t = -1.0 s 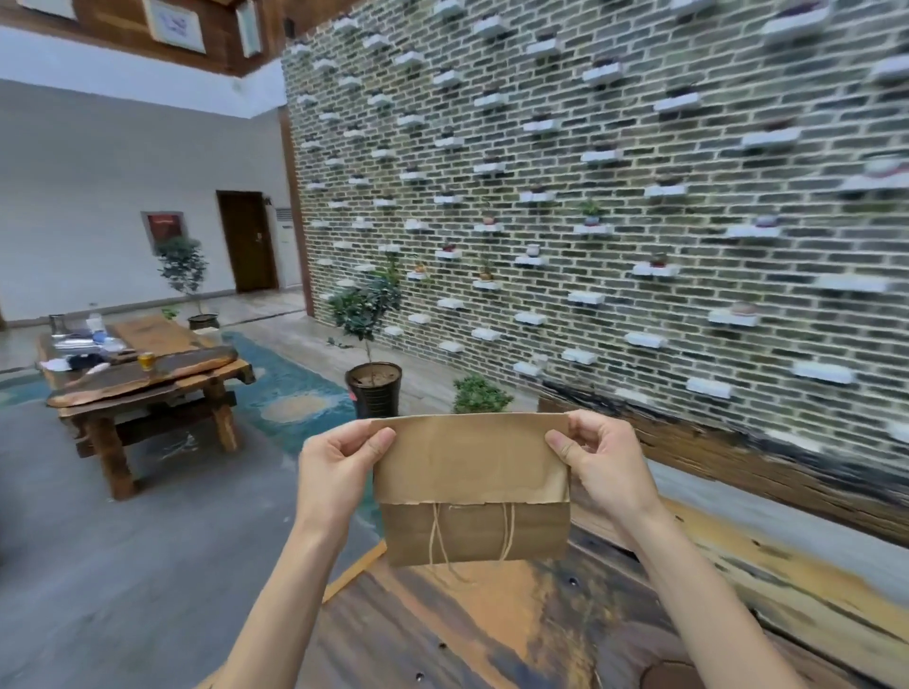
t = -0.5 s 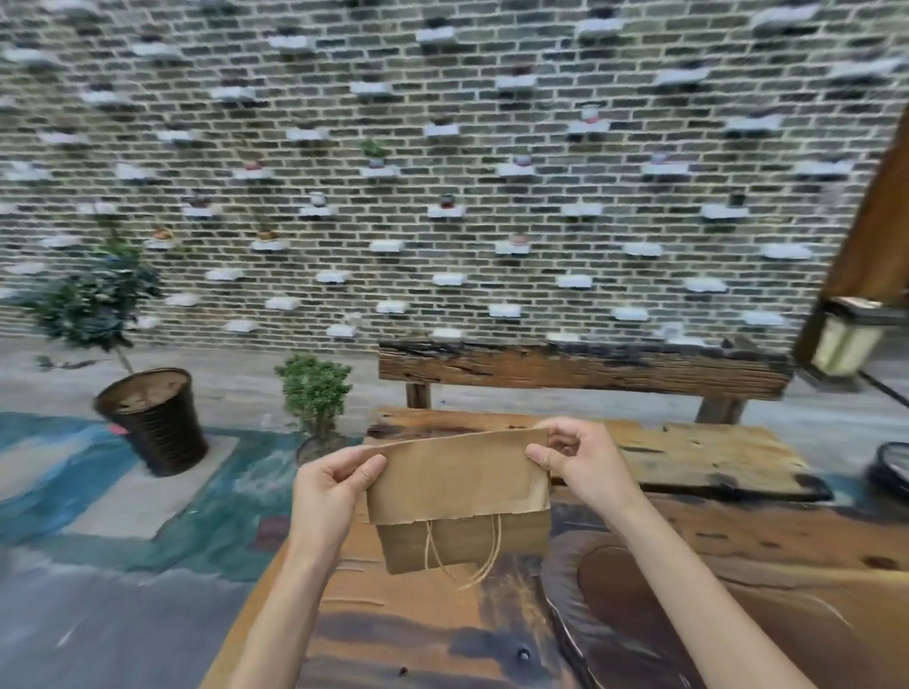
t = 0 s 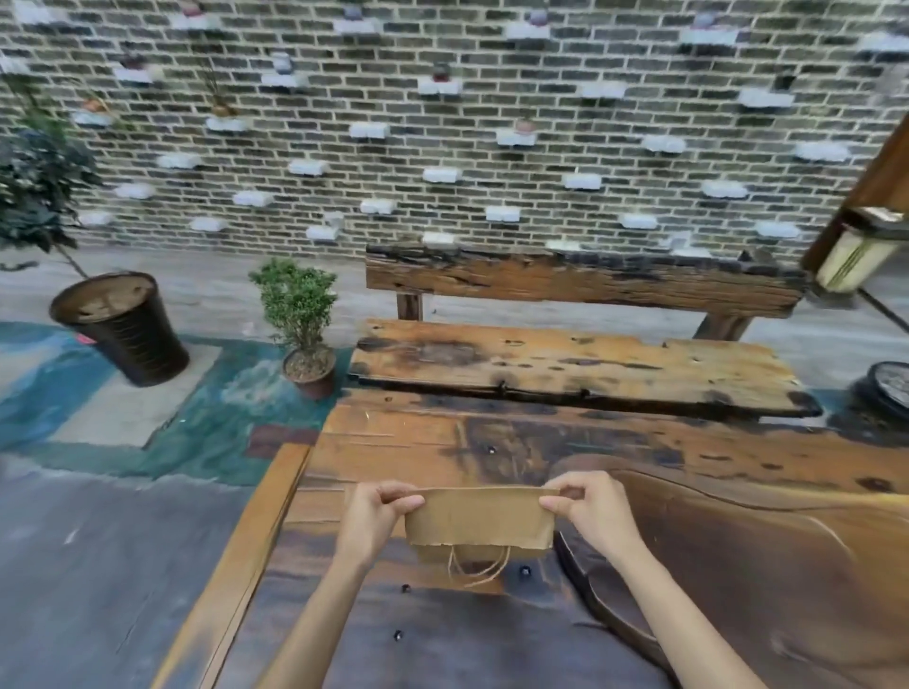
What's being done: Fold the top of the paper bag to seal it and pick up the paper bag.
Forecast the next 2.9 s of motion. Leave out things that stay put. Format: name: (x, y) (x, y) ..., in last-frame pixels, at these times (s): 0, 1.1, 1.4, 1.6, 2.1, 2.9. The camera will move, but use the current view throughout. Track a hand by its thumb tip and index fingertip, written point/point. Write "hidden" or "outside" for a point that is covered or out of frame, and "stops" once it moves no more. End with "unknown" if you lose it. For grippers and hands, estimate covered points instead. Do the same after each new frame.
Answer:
brown paper bag: (479, 521) (472, 602) (473, 602) (473, 604) (473, 609) (465, 618)
left hand: (419, 506)/(422, 502) (430, 589)/(438, 590) (425, 592)/(438, 593) (433, 591)/(440, 592) (468, 586)/(468, 585) (443, 608)/(438, 606)
right hand: (541, 506)/(541, 502) (521, 593)/(533, 605) (514, 592)/(525, 601) (524, 595)/(535, 603) (484, 593)/(506, 609) (516, 607)/(502, 612)

